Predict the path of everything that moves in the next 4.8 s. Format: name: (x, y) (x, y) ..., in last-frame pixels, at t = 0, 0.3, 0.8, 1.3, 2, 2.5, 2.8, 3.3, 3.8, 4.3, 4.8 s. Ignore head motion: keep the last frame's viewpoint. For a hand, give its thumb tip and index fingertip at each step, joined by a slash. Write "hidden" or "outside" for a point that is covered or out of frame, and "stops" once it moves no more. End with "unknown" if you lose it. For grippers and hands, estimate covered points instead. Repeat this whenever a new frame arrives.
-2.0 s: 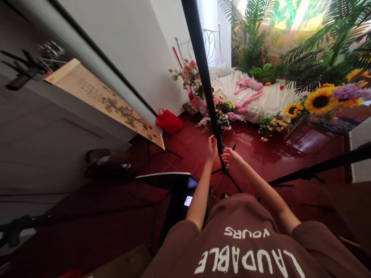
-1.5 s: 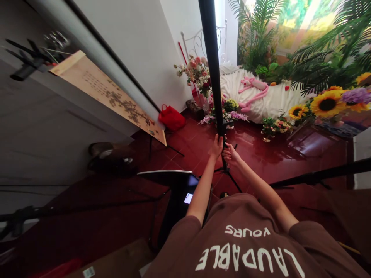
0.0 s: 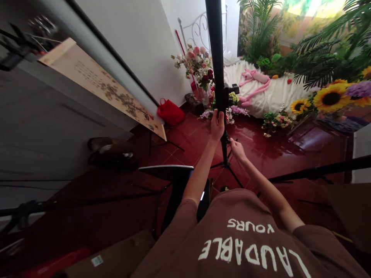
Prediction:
black light stand: (316, 171) (316, 171) (316, 171) (316, 171) (370, 156) (363, 157) (362, 158) outside outside (366, 163) (368, 166)
left hand: (221, 111)/(225, 114) (221, 111)/(225, 114) (222, 125)/(224, 125) (242, 160)/(241, 159) (324, 172)/(324, 167) (328, 171)/(326, 172) (328, 171)/(325, 172) (328, 171)/(325, 172) (323, 173)/(323, 168) stops
right hand: (230, 137)/(227, 147) (227, 141)/(231, 144) (237, 149)/(238, 149) (286, 173)/(285, 172) (335, 179)/(327, 182) (331, 182)/(328, 182) (333, 182)/(331, 182) outside (342, 161)/(361, 153) (337, 183)/(359, 175) (337, 180)/(336, 176)

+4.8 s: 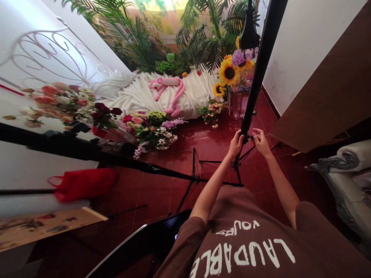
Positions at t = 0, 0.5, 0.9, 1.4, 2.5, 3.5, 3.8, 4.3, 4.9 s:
black light stand: (248, 116) (248, 118) (234, 141) stops
left hand: (243, 135)/(243, 130) (239, 139)/(240, 135) (179, 174)/(182, 176) (128, 168)/(141, 162) (127, 170)/(141, 164) (116, 175)/(139, 163) (117, 176)/(137, 162) (115, 177)/(140, 162) (120, 175)/(141, 162)
right hand: (253, 134)/(253, 130) (254, 134)/(253, 133) (242, 155)/(240, 154) (222, 161)/(219, 161) (152, 177)/(154, 173) (113, 173)/(104, 156) (118, 172)/(108, 155) (148, 173)/(153, 162) (158, 172)/(152, 170)

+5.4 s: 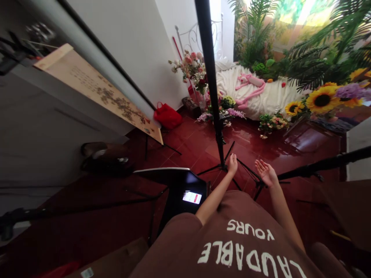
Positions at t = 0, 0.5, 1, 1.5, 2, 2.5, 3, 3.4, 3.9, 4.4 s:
black light stand: (310, 168) (353, 155) (352, 155) (354, 154) (360, 155) (357, 156) (354, 155) (344, 157) (308, 168) (308, 168)
left hand: (235, 153)/(234, 152) (308, 169)/(309, 164) (313, 169)/(314, 166) (320, 168)/(317, 164) (348, 158)/(350, 154) (346, 161)/(345, 156) (345, 161)/(344, 161) (315, 176)/(314, 165) (233, 160)/(233, 162) (218, 134)/(219, 133)
right hand: (263, 164)/(262, 160) (324, 182)/(318, 183) (321, 179)/(322, 178) (326, 181)/(326, 177) (320, 181)/(327, 176) (326, 176)/(320, 181) (321, 176)/(329, 185) (320, 176)/(326, 183) (306, 179)/(296, 180) (268, 165)/(263, 171)

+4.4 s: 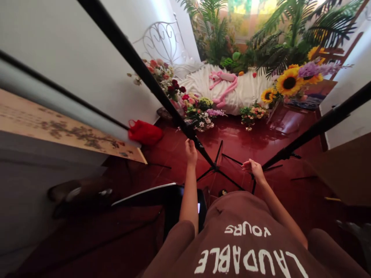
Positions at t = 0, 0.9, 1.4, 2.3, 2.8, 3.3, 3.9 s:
left hand: (191, 141)/(193, 139) (191, 140)/(194, 138) (191, 140)/(194, 139) (178, 124)/(183, 124) (176, 123)/(183, 123) (176, 124)/(186, 122) (212, 157)/(211, 154)
right hand: (248, 158)/(246, 166) (195, 143)/(204, 151) (197, 152)/(203, 150) (195, 146)/(200, 147) (199, 148)/(200, 147) (202, 152)/(203, 147) (246, 166)/(246, 165)

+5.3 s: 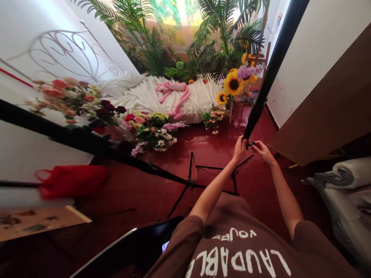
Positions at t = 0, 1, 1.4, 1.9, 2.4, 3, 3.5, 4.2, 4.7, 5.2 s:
black light stand: (113, 154) (113, 154) (113, 154) (113, 154) (113, 154) (113, 154) (113, 154) (112, 154) (118, 153) (104, 156)
black light stand: (253, 120) (253, 121) (250, 125) (249, 126) (249, 126) (248, 139) stops
left hand: (246, 139)/(248, 138) (247, 144)/(246, 136) (247, 143)/(246, 137) (247, 143)/(246, 138) (245, 145)/(244, 139) (154, 181)/(160, 180) (130, 168)/(145, 161) stops
right hand: (252, 147)/(253, 145) (243, 133)/(250, 118) (248, 142)/(257, 128) (254, 144)/(254, 140) (255, 144)/(254, 144) (231, 166)/(230, 165) (199, 171)/(200, 171) (145, 173)/(158, 173) (90, 165)/(84, 133) (112, 167)/(100, 148)

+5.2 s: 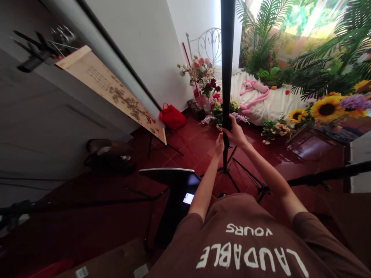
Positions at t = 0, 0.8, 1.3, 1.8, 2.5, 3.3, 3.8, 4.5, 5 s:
black light stand: (316, 178) (316, 178) (316, 178) (316, 178) (348, 163) (335, 163) (335, 162) (334, 163) (331, 162)
right hand: (223, 128)/(226, 113) (230, 148)/(237, 139) (232, 148)/(233, 146) (269, 178)/(268, 175) (329, 186)/(326, 183) (328, 192)/(332, 189) (329, 192)/(333, 190) (329, 183)/(329, 182) (326, 186)/(329, 183)

